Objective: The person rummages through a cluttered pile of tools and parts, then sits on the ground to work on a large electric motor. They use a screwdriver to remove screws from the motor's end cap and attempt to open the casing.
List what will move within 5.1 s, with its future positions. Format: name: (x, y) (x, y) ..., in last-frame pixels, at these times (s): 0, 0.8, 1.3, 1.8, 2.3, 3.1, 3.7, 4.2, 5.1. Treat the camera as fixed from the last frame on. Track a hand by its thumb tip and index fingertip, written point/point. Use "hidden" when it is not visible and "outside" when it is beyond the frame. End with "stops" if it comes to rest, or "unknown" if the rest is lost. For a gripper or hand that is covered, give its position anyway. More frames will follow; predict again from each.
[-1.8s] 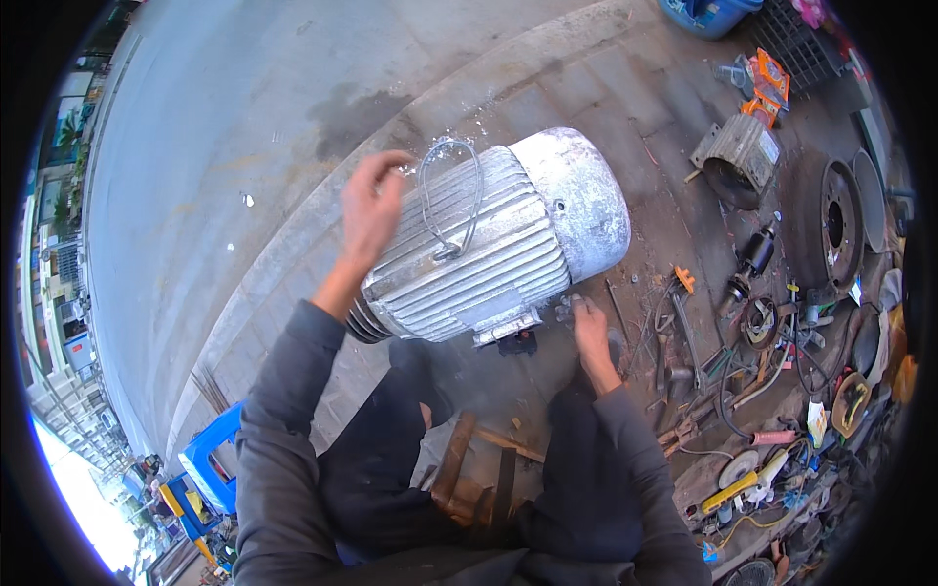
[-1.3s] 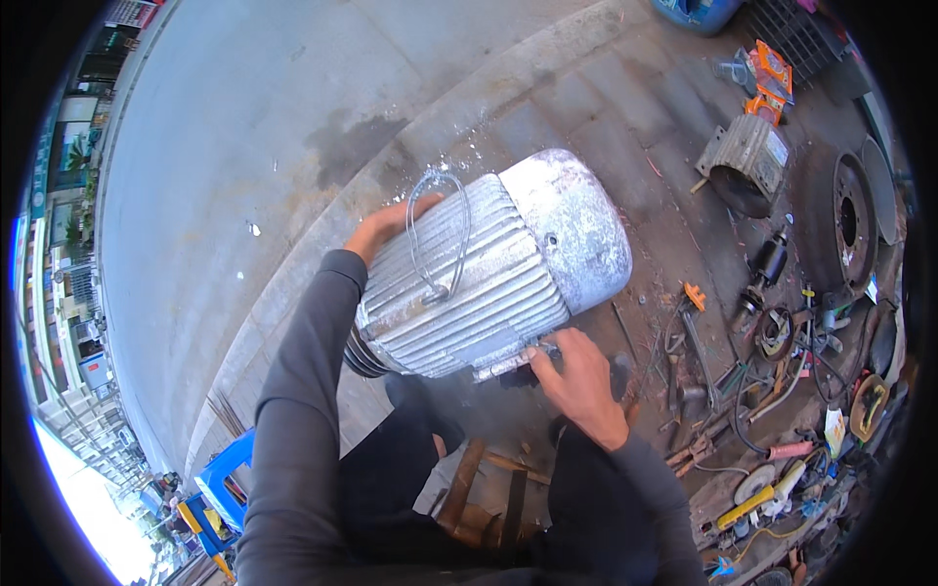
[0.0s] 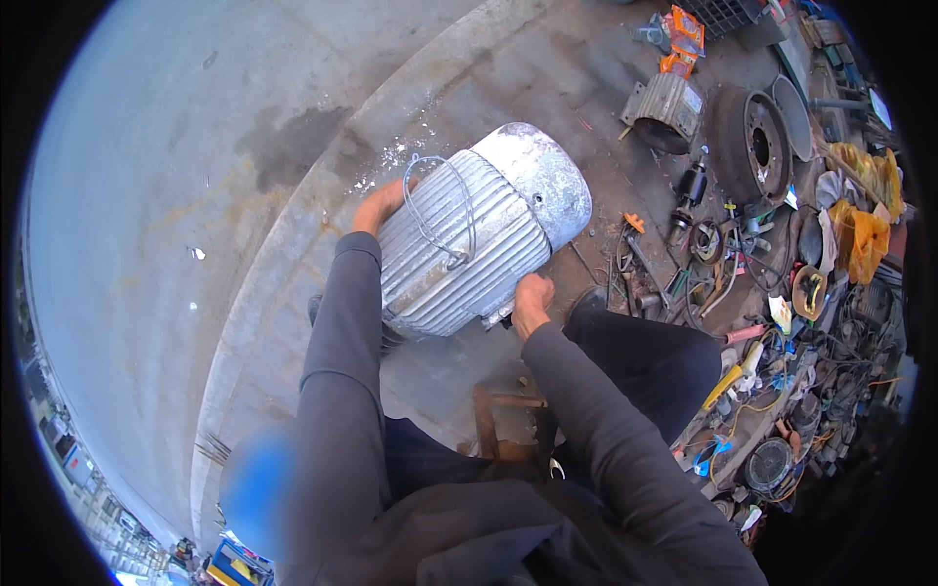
large silver electric motor: (472, 234) (453, 236) (456, 237) (463, 232) (472, 242) (472, 258) (464, 258) (449, 234) (493, 282)
left hand: (417, 187)/(417, 198) (395, 183)/(397, 201) (378, 187)/(380, 204) (395, 188)/(396, 200) (418, 198)/(413, 217) (414, 214)/(404, 230) (394, 217)/(394, 231) (370, 190)/(380, 202) (416, 260)/(408, 263)
right hand: (533, 277)/(532, 276) (501, 276)/(509, 266) (495, 280)/(508, 267) (542, 275)/(543, 270) (561, 272)/(551, 275) (549, 324)/(541, 330) (521, 322)/(522, 319) (501, 305)/(506, 296) (546, 314)/(539, 308)

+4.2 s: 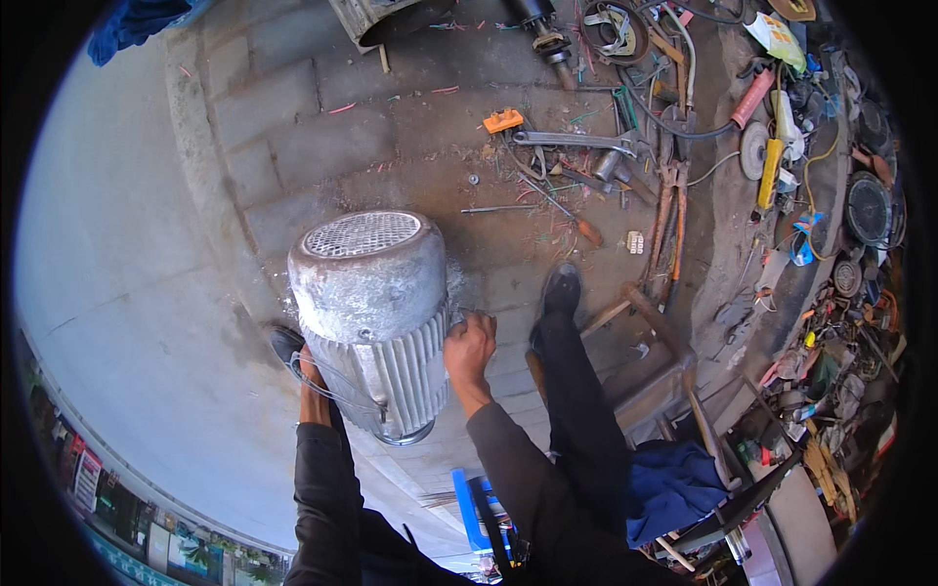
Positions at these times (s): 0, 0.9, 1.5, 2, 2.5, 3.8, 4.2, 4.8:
large silver electric motor: (375, 325) (440, 332) (471, 326) (481, 329) (479, 327) (453, 374) stops
long screwdriver with brown-orange handle: (566, 212) (566, 212) (566, 212) (566, 212) (573, 208) (531, 328) (303, 371) (290, 369)
left hand: (313, 334)/(329, 325) (371, 384)/(374, 378) (422, 392)/(418, 388) (416, 392)/(410, 386) (413, 390)/(406, 381) (501, 386)/(438, 373) unknown
right hand: (466, 326)/(465, 313) (521, 273)/(512, 269) (565, 224)/(591, 199) (548, 225)/(525, 230) (585, 225)/(594, 216) (592, 463)/(580, 454) (261, 404)/(229, 381) (255, 386)/(232, 366)

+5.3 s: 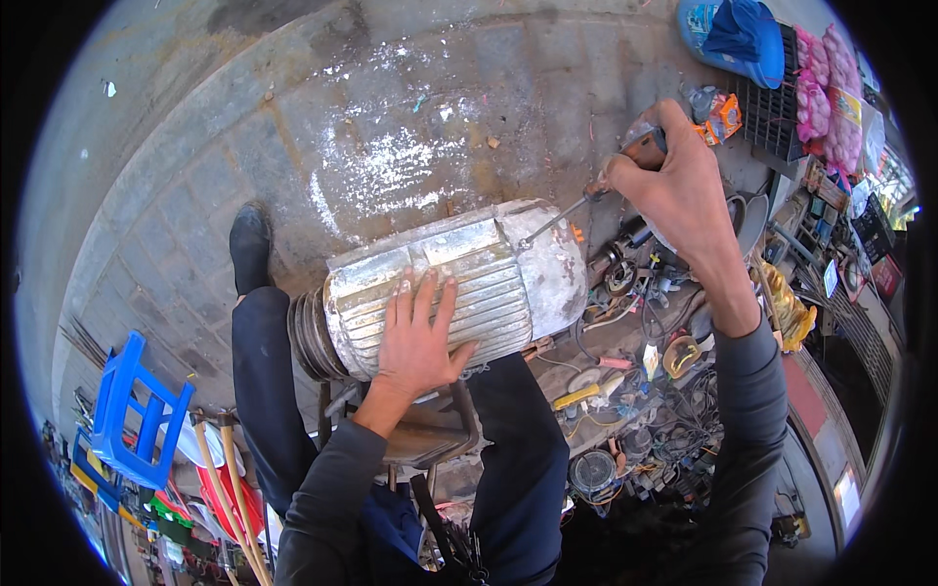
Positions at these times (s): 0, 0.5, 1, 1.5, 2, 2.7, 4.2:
long screwdriver with brown-orange handle: (595, 192) (591, 189) (580, 180) (574, 178) (573, 176) (524, 166) (517, 167)
right hand: (622, 164)/(644, 146) (620, 153)/(646, 138) (605, 138)/(629, 121) (589, 134)/(611, 114) (585, 124)/(611, 114) (504, 71)/(492, 88) (508, 114)/(498, 98)

